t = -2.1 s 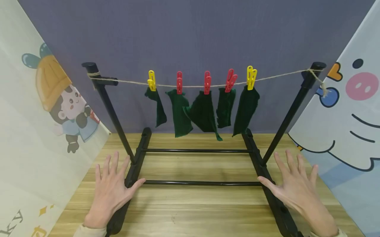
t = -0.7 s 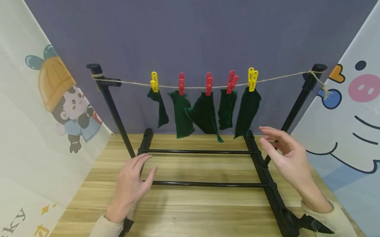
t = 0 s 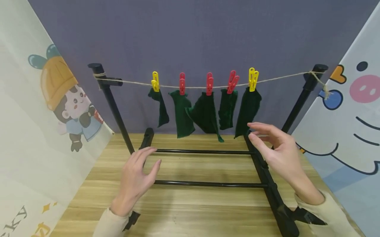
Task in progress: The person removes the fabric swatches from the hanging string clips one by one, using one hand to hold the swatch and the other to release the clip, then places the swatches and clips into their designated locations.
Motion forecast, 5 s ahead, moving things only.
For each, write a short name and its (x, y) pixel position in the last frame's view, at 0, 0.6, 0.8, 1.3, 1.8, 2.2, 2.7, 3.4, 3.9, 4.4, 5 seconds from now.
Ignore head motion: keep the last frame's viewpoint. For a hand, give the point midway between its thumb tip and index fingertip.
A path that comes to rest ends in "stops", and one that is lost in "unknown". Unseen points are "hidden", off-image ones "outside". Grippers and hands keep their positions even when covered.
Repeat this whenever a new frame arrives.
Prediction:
left hand: (159, 156) (161, 151) (159, 147) (158, 139) (155, 131) (153, 121) (155, 110) (157, 97) (159, 95) (160, 96) (162, 94)
right hand: (253, 133) (239, 126) (235, 123) (224, 114) (214, 103) (202, 95) (191, 90) (169, 84) (160, 81) (154, 78) (155, 79)

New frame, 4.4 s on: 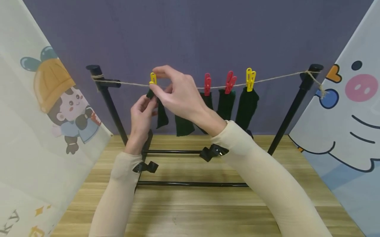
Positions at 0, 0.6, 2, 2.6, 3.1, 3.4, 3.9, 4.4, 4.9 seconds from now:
small dark green fabric swatch: (161, 108) (162, 108) (158, 108) (158, 110) (157, 113) (157, 117) (159, 121) (159, 124) (161, 130)
yellow clothespin: (153, 80) (156, 80) (158, 77) (158, 76) (163, 84) (168, 90) (172, 98) (178, 108) (183, 116)
left hand: (157, 97) (159, 95) (156, 95) (154, 98) (155, 101) (155, 104) (157, 109) (158, 112) (160, 120)
right hand: (151, 79) (151, 80) (157, 75) (159, 73) (164, 80) (171, 87) (176, 96) (182, 107) (187, 116)

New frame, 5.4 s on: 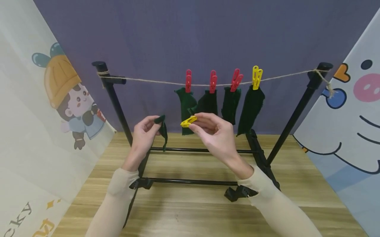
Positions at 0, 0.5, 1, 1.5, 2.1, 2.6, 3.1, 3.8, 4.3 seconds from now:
small dark green fabric swatch: (163, 131) (161, 135) (161, 141) (161, 150) (160, 158) (156, 166) (153, 177) (152, 190) (152, 192)
yellow clothespin: (189, 122) (191, 127) (195, 134) (203, 142) (214, 154) (220, 166) (231, 177) (240, 188) (243, 191)
left hand: (162, 121) (160, 125) (160, 130) (161, 140) (160, 148) (157, 156) (154, 166) (152, 183) (151, 189)
right hand: (193, 123) (196, 130) (200, 138) (209, 148) (220, 158) (227, 168) (237, 180) (246, 190) (249, 194)

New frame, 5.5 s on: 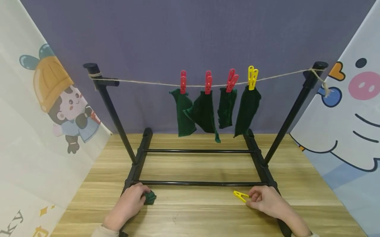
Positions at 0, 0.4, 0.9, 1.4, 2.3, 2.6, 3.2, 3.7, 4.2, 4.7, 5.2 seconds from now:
left hand: (147, 198) (147, 196) (148, 180) (150, 172) (154, 164) (156, 161) (162, 150) (164, 141) (168, 129) (170, 116) (175, 106)
right hand: (250, 204) (250, 197) (247, 183) (245, 176) (244, 162) (245, 156) (239, 144) (236, 135) (229, 126) (221, 116) (205, 102)

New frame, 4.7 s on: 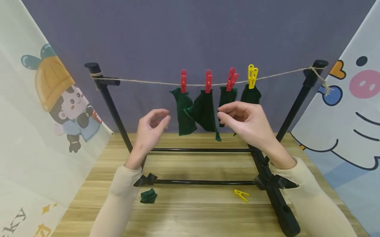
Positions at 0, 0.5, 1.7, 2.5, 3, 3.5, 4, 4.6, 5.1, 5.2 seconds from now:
long dark green fabric swatch: (185, 112) (185, 112) (187, 112) (187, 112) (187, 110) (185, 112) (186, 116) (185, 120) (182, 124) (181, 125)
red clothespin: (183, 81) (183, 81) (183, 78) (184, 80) (185, 77) (187, 74) (187, 79) (191, 88) (197, 97) (197, 99)
left hand: (170, 115) (176, 105) (184, 93) (183, 92) (183, 93) (183, 96) (185, 100) (183, 104) (180, 109) (180, 110)
right hand: (221, 115) (205, 101) (181, 73) (183, 76) (185, 72) (189, 69) (191, 75) (195, 86) (201, 97) (201, 98)

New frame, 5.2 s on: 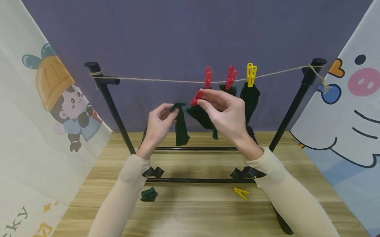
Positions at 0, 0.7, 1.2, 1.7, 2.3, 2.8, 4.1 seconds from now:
long dark green fabric swatch: (181, 124) (179, 132) (177, 135) (178, 139) (176, 144) (176, 151) (170, 173)
red clothespin: (197, 98) (202, 109) (206, 116) (207, 121) (211, 131) (215, 140) (222, 177)
left hand: (179, 109) (177, 118) (176, 122) (177, 126) (175, 131) (174, 137) (175, 161)
right hand: (201, 97) (207, 108) (212, 114) (214, 119) (218, 130) (222, 139) (227, 175)

